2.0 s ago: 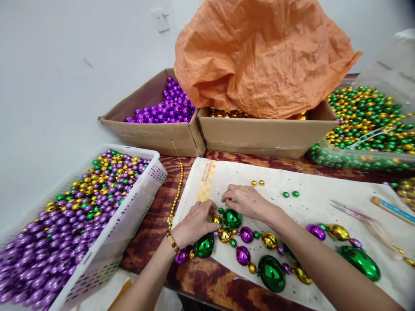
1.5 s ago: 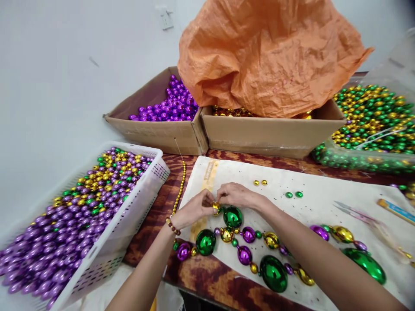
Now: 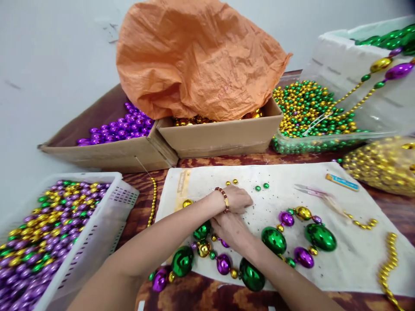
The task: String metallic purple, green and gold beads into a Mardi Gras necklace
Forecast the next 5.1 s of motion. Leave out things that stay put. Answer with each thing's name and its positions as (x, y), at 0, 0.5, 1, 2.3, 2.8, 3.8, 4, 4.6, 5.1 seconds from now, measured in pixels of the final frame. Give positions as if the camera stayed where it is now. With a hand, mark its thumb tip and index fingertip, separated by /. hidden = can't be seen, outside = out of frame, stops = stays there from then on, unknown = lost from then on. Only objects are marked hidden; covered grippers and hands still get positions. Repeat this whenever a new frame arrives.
purple, green and gold bead necklace: (253, 255) (254, 257) (247, 269) (252, 267) (254, 261) (255, 260) stops
long thin beading needle: hidden hidden (201, 197) (197, 222) (194, 229) (197, 230) stops
left hand: (241, 210)/(243, 210) (241, 208)/(244, 211) (201, 190)/(200, 193) (191, 225)/(197, 217) (192, 236)/(198, 225) (195, 237)/(201, 227) (195, 237)/(201, 227) (196, 238)/(201, 228) (195, 240)/(205, 229)
right hand: (215, 216)/(207, 213) (216, 223)/(210, 223) (211, 213)/(208, 223) (205, 225)/(205, 235) (198, 234)/(196, 245) (201, 234)/(200, 244) (201, 234)/(200, 244) (201, 234)/(201, 243) (202, 233)/(199, 236)

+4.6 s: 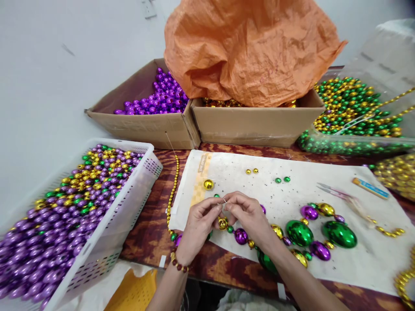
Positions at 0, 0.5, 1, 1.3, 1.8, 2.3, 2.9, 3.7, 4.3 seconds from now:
medium gold bead: (208, 185) (208, 185) (208, 185) (208, 185) (208, 185) (204, 179) (199, 176) (193, 169) (202, 172)
long thin beading needle: (224, 201) (225, 201) (227, 194) (228, 193) (222, 190) (224, 184) (221, 188) (213, 190) (217, 194)
left hand: (223, 206)/(226, 201) (222, 208)/(230, 202) (222, 202)/(231, 199) (221, 194)/(225, 198) (205, 180)/(207, 171) (211, 180)/(208, 174) (197, 173)/(199, 170) (187, 167)/(192, 164) (197, 171)/(198, 163)
right hand: (228, 204)/(227, 212) (229, 204)/(225, 207) (236, 188)/(232, 193) (235, 190)/(234, 196) (234, 197)/(233, 203) (240, 202)/(237, 207) (240, 208)/(237, 213) (237, 214)/(234, 220) (232, 213)/(232, 222)

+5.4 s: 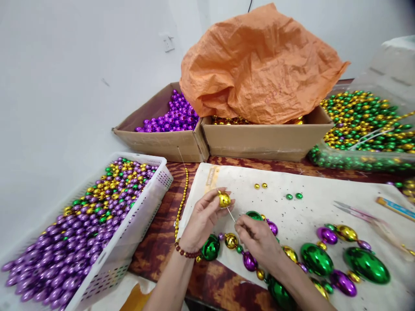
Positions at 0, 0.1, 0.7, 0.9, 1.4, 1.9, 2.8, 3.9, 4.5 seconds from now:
purple, green and gold bead necklace: (289, 257) (290, 257) (289, 256) (287, 257) (287, 256) (286, 256) (287, 271) (293, 260) (276, 262)
medium gold bead: (224, 200) (233, 209) (234, 216) (232, 221) (230, 224) (228, 217) (222, 209) (232, 214) (225, 210)
small green bead: hidden hidden (210, 189) (202, 186) (202, 186) (212, 193) (221, 197) (232, 205) hidden
long thin beading needle: (230, 213) (232, 206) (224, 204) (220, 206) (219, 209) (217, 202) hidden hidden hidden
left hand: (219, 198)/(225, 189) (222, 202)/(230, 194) (208, 189)/(211, 187) (200, 186)/(204, 181) (201, 187)/(203, 180) (208, 193)/(211, 185) (222, 192)/(226, 192) (236, 200)/(238, 202) (227, 199)/(230, 201)
right hand: (241, 227)/(241, 236) (241, 222)/(242, 230) (243, 227)/(245, 237) (241, 232)/(244, 243) (239, 234)/(242, 245) (237, 228)/(241, 237) (240, 206)/(237, 210) (271, 187)/(276, 191) (234, 190)/(235, 197)

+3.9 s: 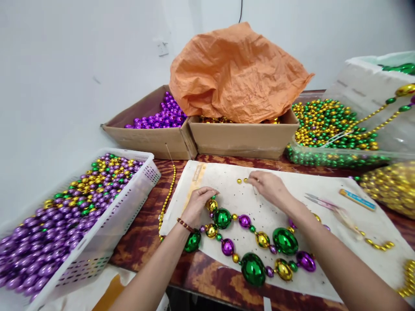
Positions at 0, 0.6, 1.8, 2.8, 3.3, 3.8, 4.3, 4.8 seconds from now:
purple, green and gold bead necklace: (262, 242) (244, 241) (228, 220) (255, 231) (269, 237) (251, 233) (234, 225) (233, 225)
medium gold bead: (212, 205) (204, 199) (200, 193) (205, 198) (208, 201) (200, 204) stops
small green bead: (213, 197) hidden (194, 190) (199, 197) (201, 201) (193, 204) (193, 206) (193, 208)
pink thread snips: (323, 202) (323, 202) (323, 202) (323, 202) (323, 198) (299, 171) (203, 179) (194, 176)
left hand: (216, 192)/(218, 193) (206, 188)/(209, 191) (175, 158)/(175, 159) unknown
right hand: (247, 179)/(252, 183) (213, 181)/(214, 187) (197, 176)/(199, 182) (271, 170)/(264, 171) (326, 201)/(325, 201) (291, 169)/(291, 171) (200, 181)/(198, 186) (193, 181)/(189, 183)

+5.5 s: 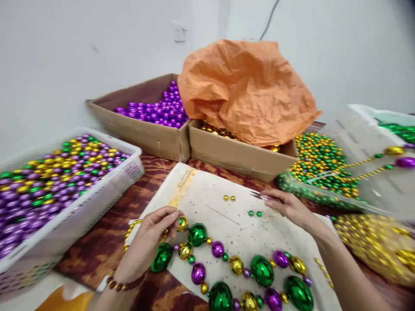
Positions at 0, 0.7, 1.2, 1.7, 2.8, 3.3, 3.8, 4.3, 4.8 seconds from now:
purple, green and gold bead necklace: (235, 266) (245, 275) (239, 273) (234, 272) (229, 270) (232, 268) (231, 271) (227, 273) (228, 273)
medium gold bead: (182, 224) (218, 226) hidden hidden (196, 211) (201, 214) (209, 227) (205, 216) (208, 223)
small green bead: hidden hidden hidden hidden (194, 206) (200, 212) (206, 218) (207, 219) (209, 220)
pink thread snips: (266, 197) (310, 239) stops
left hand: (180, 214)/(183, 218) (220, 217)/(222, 224) (211, 217)/(212, 213) (188, 203)/(190, 202) (195, 203)/(193, 210) (202, 213)/(198, 219) (200, 210)/(201, 215) (201, 208)/(198, 215) (204, 215)/(206, 221)
right hand: (266, 200)/(260, 196) (243, 219)/(236, 228) (217, 204)/(213, 209) (216, 207)/(215, 211) (205, 198)/(203, 204) (209, 203)/(204, 211) (200, 212)/(198, 216) (209, 212)/(204, 216) (205, 212)/(199, 211)

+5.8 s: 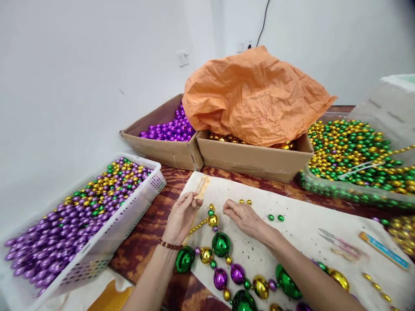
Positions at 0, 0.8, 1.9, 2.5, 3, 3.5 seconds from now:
medium gold bead: (213, 220) (211, 225) (231, 241) hidden hidden hidden
small green bead: (211, 213) (210, 217) (225, 202) hidden hidden hidden
left hand: (193, 195)/(197, 195) (198, 204)/(202, 211) (178, 140)/(177, 172) unknown
right hand: (226, 210)/(225, 215) (220, 220)/(220, 228) unknown

